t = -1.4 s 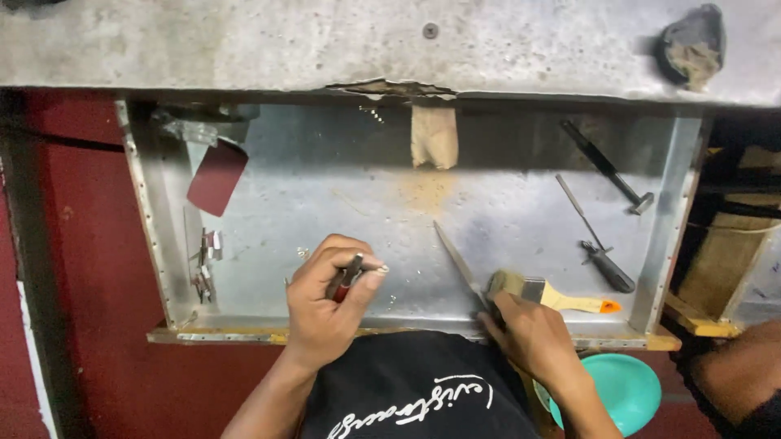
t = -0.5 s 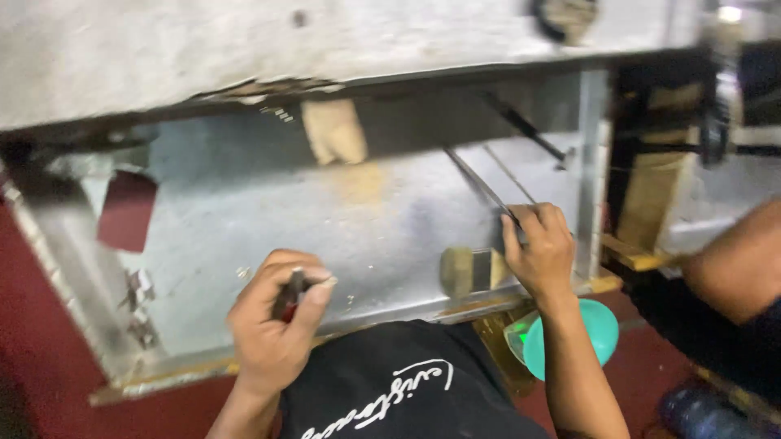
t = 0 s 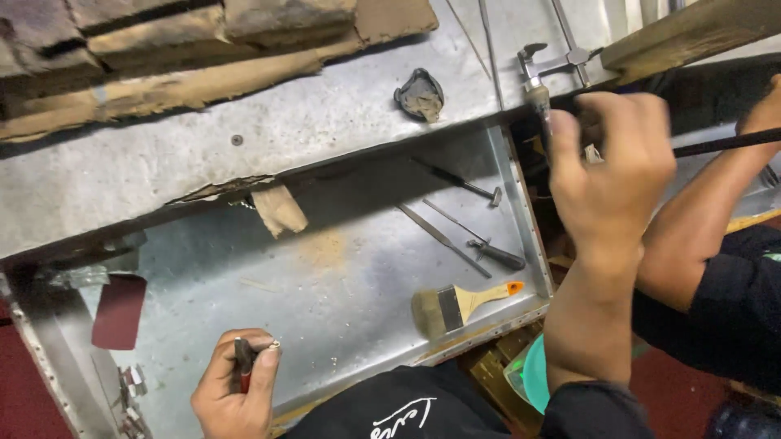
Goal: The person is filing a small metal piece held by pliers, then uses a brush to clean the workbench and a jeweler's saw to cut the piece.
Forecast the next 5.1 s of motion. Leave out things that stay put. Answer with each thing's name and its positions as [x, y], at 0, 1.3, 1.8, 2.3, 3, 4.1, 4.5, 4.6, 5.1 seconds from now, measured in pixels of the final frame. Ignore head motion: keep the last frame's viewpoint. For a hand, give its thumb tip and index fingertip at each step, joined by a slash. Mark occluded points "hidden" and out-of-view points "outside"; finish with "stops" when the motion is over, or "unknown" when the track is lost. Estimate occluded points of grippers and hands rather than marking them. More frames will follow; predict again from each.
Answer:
red-handled pliers: [244, 362] [295, 322] [300, 309] [295, 305] [296, 305] [260, 255] [264, 252] [263, 252] [258, 250]
small metal piece: [276, 345] [330, 291] [321, 278] [313, 276] [314, 276] [268, 239] stops
jeweler's saw: [547, 55] [460, 187] [450, 186] [440, 181] [440, 179] [359, 228] [349, 235] [346, 235] [347, 244]
left hand: [269, 346]/[270, 346] [296, 348]/[300, 293] [293, 339]/[292, 286] [284, 340]/[285, 286] [287, 342]/[285, 286] [253, 297]/[253, 236] [249, 288]/[264, 230] [248, 287]/[264, 230] [241, 282]/[263, 233]
right hand: [546, 118]/[575, 113] [335, 289]/[339, 292] [326, 275]/[330, 282] [318, 274]/[322, 280] [321, 275]/[321, 279] [313, 266]/[311, 247] stops

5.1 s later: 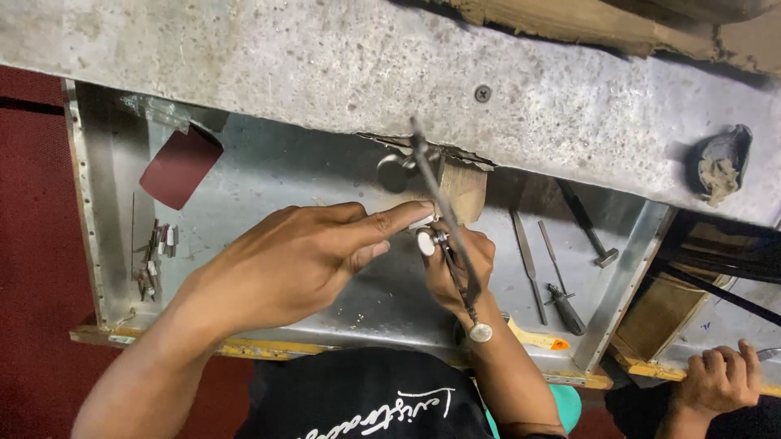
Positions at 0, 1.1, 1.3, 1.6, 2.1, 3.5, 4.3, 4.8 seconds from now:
jeweler's saw: [445, 222] [478, 216] [475, 221] [475, 239] [461, 243] [447, 253] [447, 252] [447, 262]
left hand: [378, 251]/[426, 208] [368, 248]/[431, 206] [366, 247]/[429, 204] [376, 248]/[426, 208] [376, 247]/[423, 211] [375, 247]/[418, 210] [372, 249]/[408, 217] [371, 250]/[406, 215]
right hand: [432, 246]/[430, 224] [433, 248]/[430, 231] [432, 241]/[429, 233] [441, 244]/[428, 236] [442, 249]/[429, 237] [450, 259]/[433, 246] [455, 260]/[443, 256] [452, 264]/[450, 268]

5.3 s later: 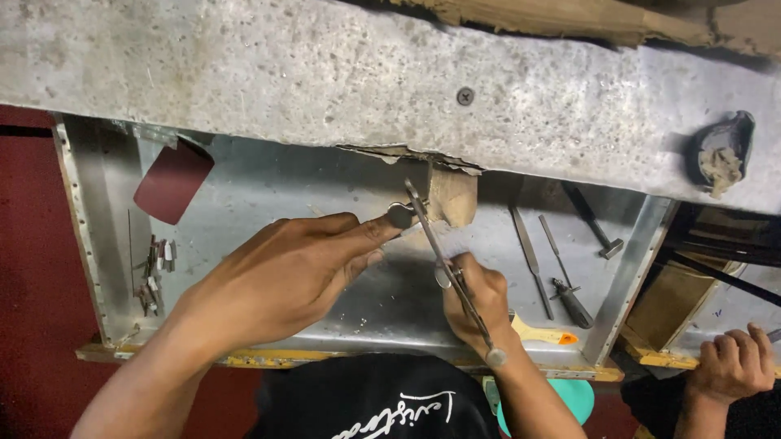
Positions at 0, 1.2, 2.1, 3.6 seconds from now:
jeweler's saw: [445, 263] [412, 216] [402, 217] [417, 235]
left hand: [368, 260]/[402, 221] [369, 260]/[414, 211] [373, 259]/[404, 219] [377, 260]/[413, 214]
right hand: [454, 266]/[447, 271] [442, 242]/[446, 258] [441, 239]/[443, 254] [440, 250]/[443, 252]

